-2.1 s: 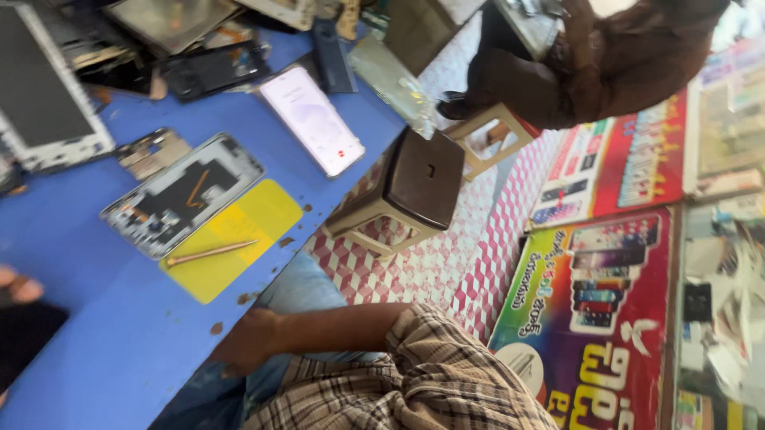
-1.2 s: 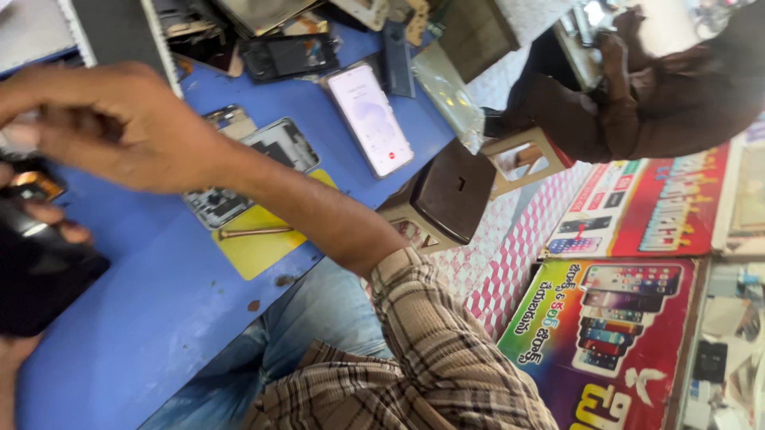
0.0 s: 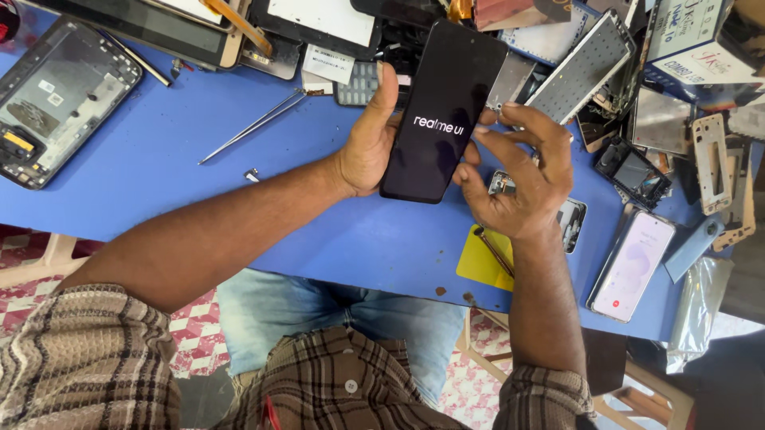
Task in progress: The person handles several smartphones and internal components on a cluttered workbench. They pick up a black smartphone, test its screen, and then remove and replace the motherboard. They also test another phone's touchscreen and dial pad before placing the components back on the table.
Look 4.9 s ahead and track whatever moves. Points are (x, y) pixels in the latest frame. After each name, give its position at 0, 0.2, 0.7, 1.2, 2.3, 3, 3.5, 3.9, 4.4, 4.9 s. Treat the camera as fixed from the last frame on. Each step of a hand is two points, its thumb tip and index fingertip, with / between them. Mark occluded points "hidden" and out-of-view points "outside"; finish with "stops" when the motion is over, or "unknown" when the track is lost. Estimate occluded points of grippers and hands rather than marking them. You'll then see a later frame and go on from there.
black realme smartphone: (442, 113) (445, 111) (447, 113) (447, 117) (443, 127) (428, 134) stops
phone motherboard: (547, 178) (547, 178) (547, 178) (547, 178) (547, 178) (547, 178) (543, 174) (543, 173) (564, 150) (574, 142)
left hand: (373, 60)/(479, 98) (370, 63)/(478, 95) (371, 66)/(477, 113) (372, 68)/(482, 115) (369, 69)/(477, 125) (358, 82)/(471, 106) (356, 81)/(461, 102) (354, 82)/(460, 103) (351, 70)/(463, 99) (350, 73)/(463, 103)
right hand: (462, 152)/(480, 132) (472, 145)/(476, 139) (491, 141)/(495, 136) (499, 136)/(501, 130) (484, 131)/(495, 129) (683, 120)/(677, 124) (549, 188)/(591, 161) (546, 188)/(571, 166) (580, 159)/(587, 136) (587, 151)/(593, 129)

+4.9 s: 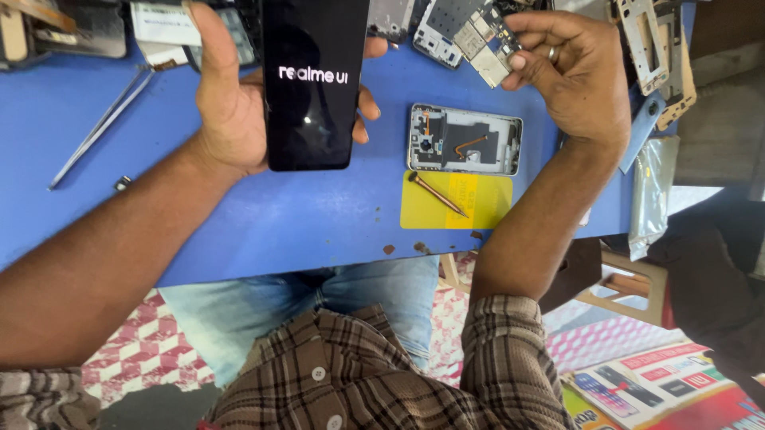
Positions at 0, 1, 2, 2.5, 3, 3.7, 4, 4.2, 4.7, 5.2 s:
black realme smartphone: (313, 74) (317, 59) (300, 51) (299, 50) (295, 47) (315, 67) (295, 53) (293, 49) (285, 44) (281, 41)
phone motherboard: (490, 45) (477, 30) (474, 51) (472, 56) (434, 63) (362, 78) (346, 55) (348, 54) (353, 59) (348, 61)
left hand: (186, 20)/(353, 29) (198, 13)/(357, 18) (279, 66)/(356, 24) (283, 63)/(355, 24) (312, 64)/(347, 27) (326, 85)/(365, 73) (321, 72)/(343, 35) (331, 78)/(340, 25) (353, 106)/(341, 22) (351, 109)/(338, 15)
right hand: (511, 53)/(511, 25) (517, 29)/(515, 17) (497, 37)/(511, 37) (494, 37)/(505, 39) (443, 55)/(443, 38) (385, 81)/(379, 44) (367, 82)/(371, 68) (364, 84)/(367, 70) (367, 89)/(371, 75) (380, 79)/(389, 82)

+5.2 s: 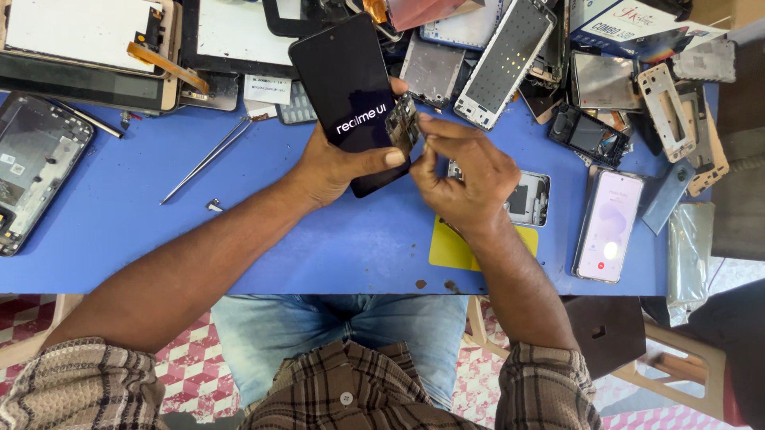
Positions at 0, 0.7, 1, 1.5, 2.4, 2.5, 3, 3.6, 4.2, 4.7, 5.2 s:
phone motherboard: (403, 122) (403, 133) (399, 141) (385, 135) (397, 117) (398, 116) (401, 121) (401, 120) (393, 114) (393, 113) (401, 121)
small metal shield cover: hidden hidden (406, 155) (447, 145) (426, 132) (420, 134) (409, 136) hidden hidden hidden hidden
left hand: (402, 160)/(396, 87) (390, 163)/(400, 96) (390, 169)/(407, 104) (350, 151)/(407, 100) (369, 135)/(402, 88) (373, 137)/(401, 87) (382, 141)/(406, 94) (380, 136)/(405, 92) (365, 121)/(404, 96) (367, 121)/(405, 90) (379, 136)/(407, 96)
right hand: (428, 137)/(435, 139) (403, 166)/(416, 127) (405, 169)/(414, 137) (457, 163)/(456, 127) (420, 146)/(442, 115) (416, 147)/(435, 122) (403, 152)/(418, 133) (400, 151)/(410, 133) (403, 136)/(417, 133) (420, 129)/(420, 135) (407, 133)/(414, 142)

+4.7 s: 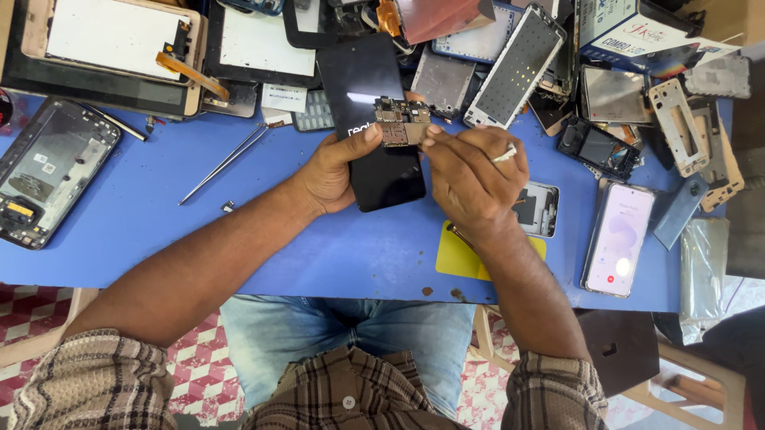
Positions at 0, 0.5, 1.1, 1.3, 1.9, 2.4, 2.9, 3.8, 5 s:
black realme smartphone: (369, 122) (370, 120) (377, 122) (378, 118) (380, 115) (377, 116) (378, 117) (355, 105) (326, 66)
phone motherboard: (402, 121) (410, 129) (411, 144) (424, 139) (533, 119) (523, 156) stops
white phone frame with orange patch: (515, 67) (515, 67) (515, 67) (515, 67) (515, 67) (515, 67) (522, 69) (370, 78) (368, 111)
glossy red sheet: (445, 17) (445, 17) (445, 17) (445, 17) (445, 17) (445, 17) (445, 17) (358, 15) hidden
left hand: (376, 129)/(414, 100) (389, 143)/(416, 106) (384, 161)/(424, 112) (383, 151)/(420, 107) (333, 87)/(421, 92) (331, 89)/(414, 88) (337, 92)/(415, 90) (378, 109)/(400, 71) (320, 84)/(409, 85)
right hand: (429, 137)/(428, 143) (416, 141)/(422, 150) (428, 141)/(438, 123) (448, 138)/(445, 131) (555, 117)/(562, 101) (537, 144)/(545, 131) (488, 105)/(543, 62) (443, 149)/(442, 89) (522, 174)/(533, 137)

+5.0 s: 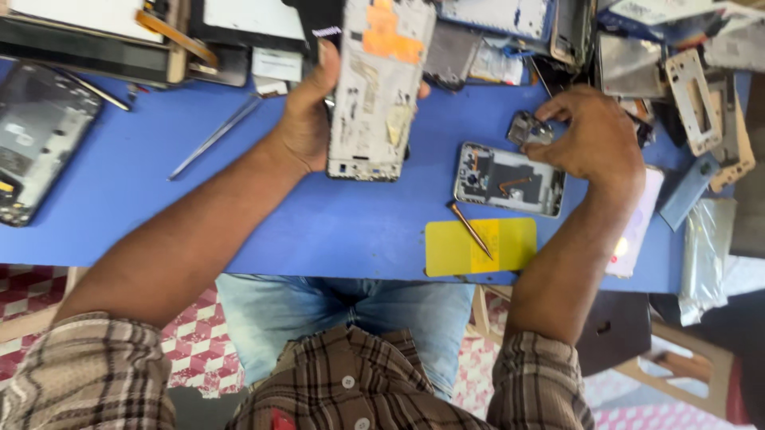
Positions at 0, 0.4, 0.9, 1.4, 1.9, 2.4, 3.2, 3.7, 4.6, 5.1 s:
black realme smartphone: (326, 30) (351, 48) (380, 77) (377, 75) (376, 73) (375, 71) (378, 75) (377, 75) (393, 110) (392, 109)
phone motherboard: (530, 130) (568, 78) (507, 81) (441, 77) (431, 77) (430, 76) (432, 82) (431, 83) outside outside
white phone frame with orange patch: (378, 84) (392, 103) (409, 128) (409, 131) (407, 131) (407, 130) (407, 133) (405, 134) outside outside
left hand: (320, 50)/(415, 54) (346, 67)/(430, 79) (385, 93)/(441, 112) (381, 94)/(433, 117) (379, 86)/(435, 111) (377, 92)/(431, 117) (379, 96)/(430, 128) (378, 93)/(432, 120) (365, 65)/(436, 96) (364, 69)/(434, 91)
right hand: (528, 152)/(543, 114) (570, 94)/(585, 29) (494, 109)/(549, 58) (440, 108)/(472, 57) (431, 117)/(451, 72) (427, 120)/(447, 82) (428, 121)/(445, 87) (428, 124)/(451, 83) outside outside/(687, 9)

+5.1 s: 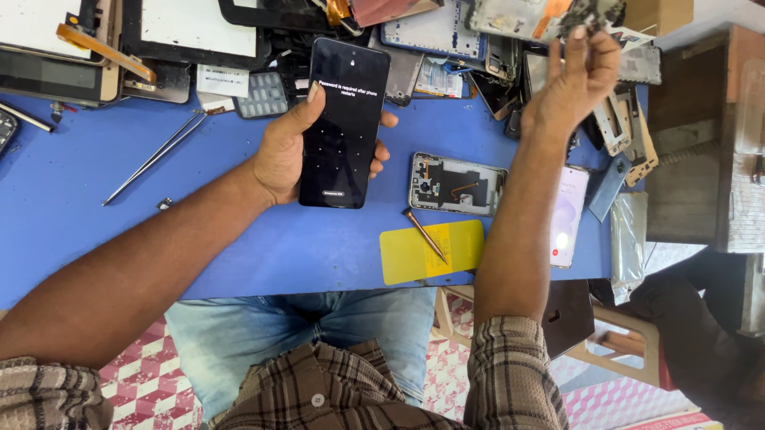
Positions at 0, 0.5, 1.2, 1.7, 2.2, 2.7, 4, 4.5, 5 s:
black realme smartphone: (343, 123) (339, 121) (338, 121) (342, 117) (345, 120) (347, 122) (383, 192) (386, 205) (371, 181)
phone motherboard: (588, 17) (479, 136) (454, 136) stops
white phone frame with orange patch: (526, 14) (500, 32) (500, 32) (477, 87) (477, 88) outside hidden outside hidden
grey metal phone frame: (402, 74) (402, 74) (402, 74) (402, 74) (402, 74) (402, 74) (402, 74) (338, 26) (463, 7)
glossy red sheet: (392, 10) (392, 10) (392, 10) (392, 10) (392, 10) (392, 10) outside hidden hidden
left hand: (312, 86)/(382, 104) (303, 80)/(377, 99) (302, 77)/(376, 99) (312, 76)/(385, 103) (315, 79)/(384, 99) (318, 79)/(386, 96) (392, 166)/(428, 214) (396, 180)/(426, 226) (365, 150)/(416, 188)
right hand: (580, 23)/(592, 32) (489, 138)/(487, 128) (528, 68)/(537, 73) (493, 78)/(526, 57) (491, 93)/(526, 51) (613, 29)/(617, 17) outside (440, 51)/(414, 32) (519, 32)/(516, 33)

